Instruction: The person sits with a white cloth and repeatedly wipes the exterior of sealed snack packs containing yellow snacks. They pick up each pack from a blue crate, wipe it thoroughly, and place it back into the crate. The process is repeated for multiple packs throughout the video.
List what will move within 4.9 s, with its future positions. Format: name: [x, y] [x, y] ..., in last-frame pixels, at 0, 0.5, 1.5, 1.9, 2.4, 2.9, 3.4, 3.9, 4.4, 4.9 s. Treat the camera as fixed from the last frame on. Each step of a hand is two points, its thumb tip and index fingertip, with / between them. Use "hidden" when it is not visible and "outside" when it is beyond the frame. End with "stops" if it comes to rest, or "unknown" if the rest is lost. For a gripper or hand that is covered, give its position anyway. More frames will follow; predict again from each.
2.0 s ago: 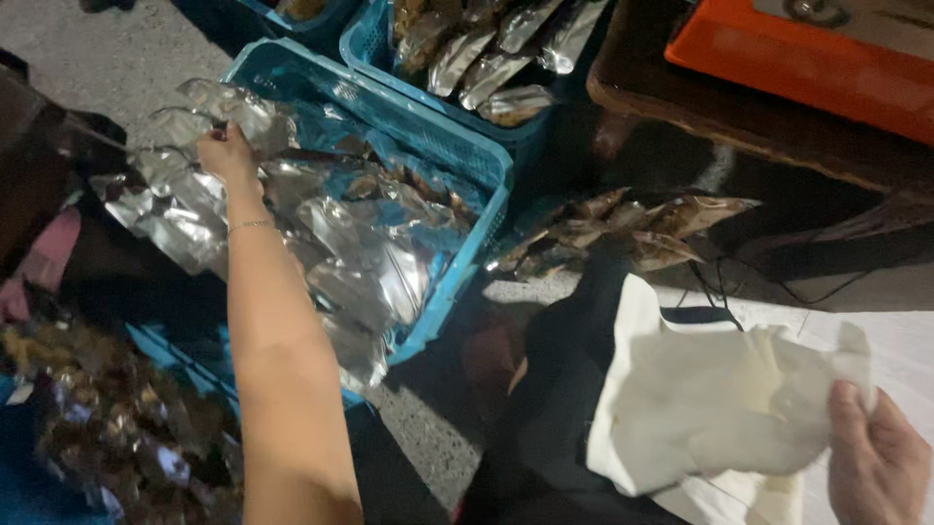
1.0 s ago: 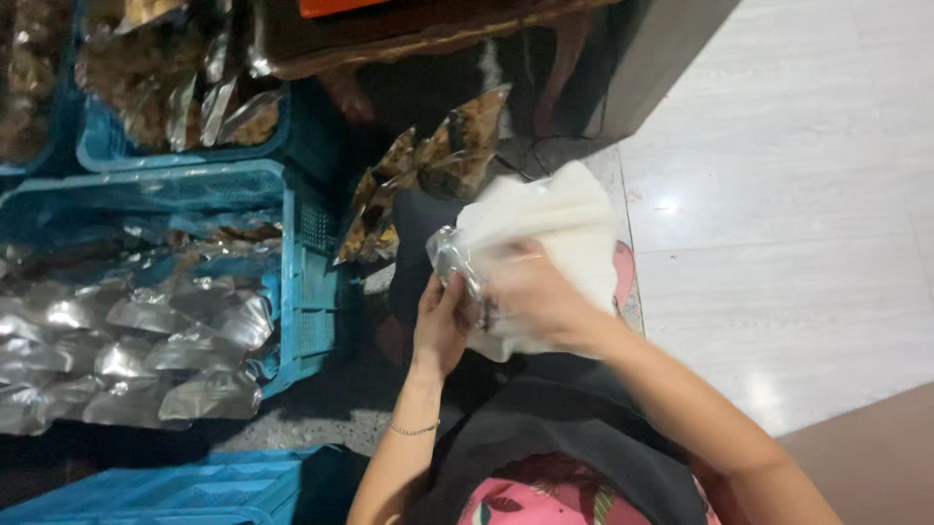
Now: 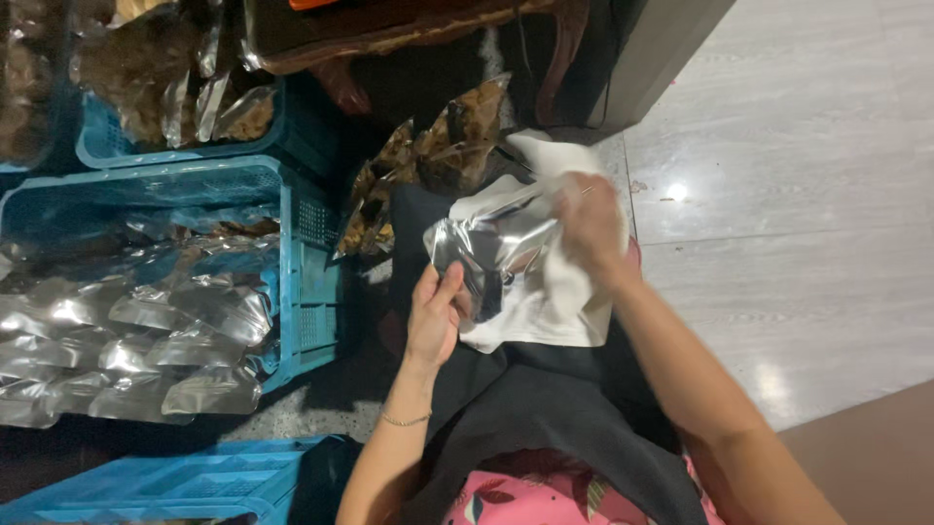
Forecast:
white cloth: [562, 270] [558, 244] [583, 269] [581, 285] [575, 282] [590, 277] [582, 286] [583, 293] [575, 301] [575, 297]
foil pack of yellow snacks: [493, 248] [483, 243] [490, 245] [492, 273] [489, 268] [496, 263] [497, 264] [499, 267] [495, 271] [495, 275]
left hand: [454, 266]/[460, 270] [467, 315]/[478, 301] [435, 178]/[452, 173] [518, 191]/[513, 184] [515, 186]/[523, 175] [558, 187]/[523, 168] [555, 196]/[534, 178] [548, 206]/[548, 197] [542, 197]/[541, 179] [527, 191]/[525, 187]
right hand: [562, 207]/[563, 197] [550, 277]/[536, 260] [631, 190]/[603, 210] [578, 241]/[576, 233] [546, 201]/[542, 193] [691, 234]/[674, 229] [597, 231]/[606, 218] [580, 240]/[590, 213] [555, 219]/[562, 205] [538, 207]/[534, 202]

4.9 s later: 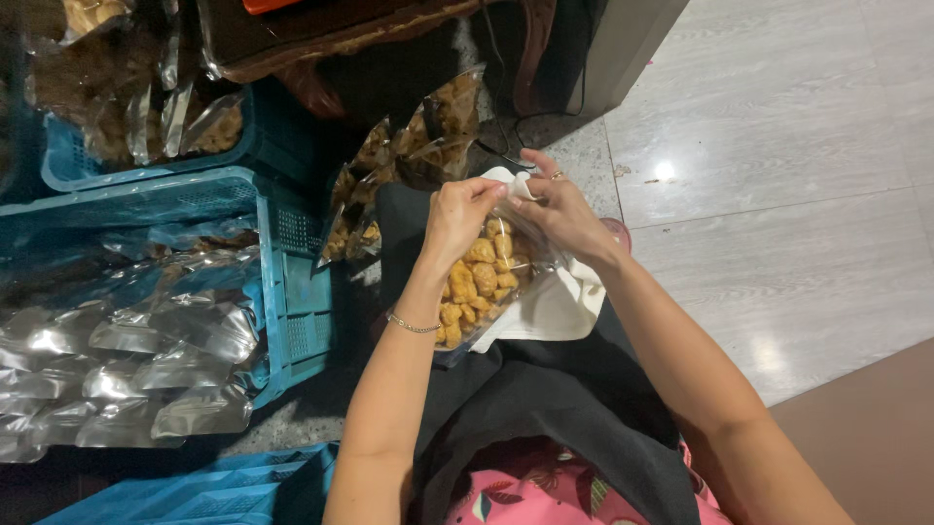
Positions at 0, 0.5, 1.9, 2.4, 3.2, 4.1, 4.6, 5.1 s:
white cloth: [555, 296] [553, 296] [553, 251] [553, 251] [502, 248] [510, 246] [542, 229] [595, 259]
foil pack of yellow snacks: [482, 274] [481, 267] [606, 106] [599, 138] stops
foil pack of yellow snacks: hidden hidden hidden hidden outside [368, 230] [478, 338] [505, 247]
left hand: [501, 191]/[500, 187] [503, 188]/[500, 185] [558, 139]/[564, 130] [520, 116]/[524, 111] outside [288, 300]/[289, 293] [449, 303]/[450, 285] [438, 291]/[449, 287]
right hand: [512, 207]/[509, 202] [552, 260]/[561, 260] [612, 139]/[608, 117] [636, 197]/[637, 190] [578, 205]/[581, 217] [677, 184]/[683, 144] [457, 294]/[447, 248] [625, 201]/[594, 176]

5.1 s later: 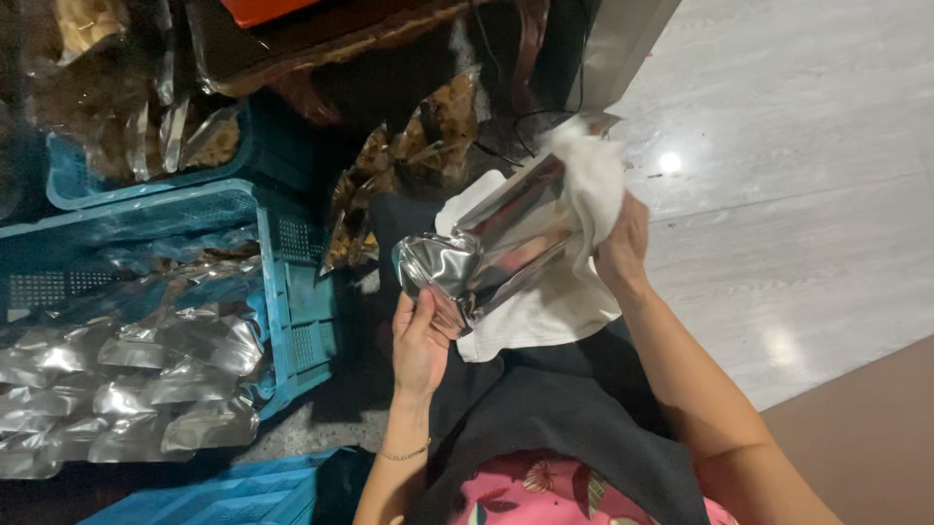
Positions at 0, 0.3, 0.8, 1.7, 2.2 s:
white cloth: [562, 270] [577, 274] [549, 232] [560, 238] [543, 302]
foil pack of yellow snacks: [493, 248] [495, 244] [522, 196] [513, 231] [508, 249]
left hand: [427, 295]/[437, 291] [433, 299]/[443, 290] [456, 287]/[462, 276] [465, 333]/[474, 320] [413, 282]/[407, 248]
right hand: [614, 197]/[584, 172] [653, 170]/[587, 173] [473, 292]/[469, 264] [481, 313]/[468, 270] [580, 185]/[568, 199]

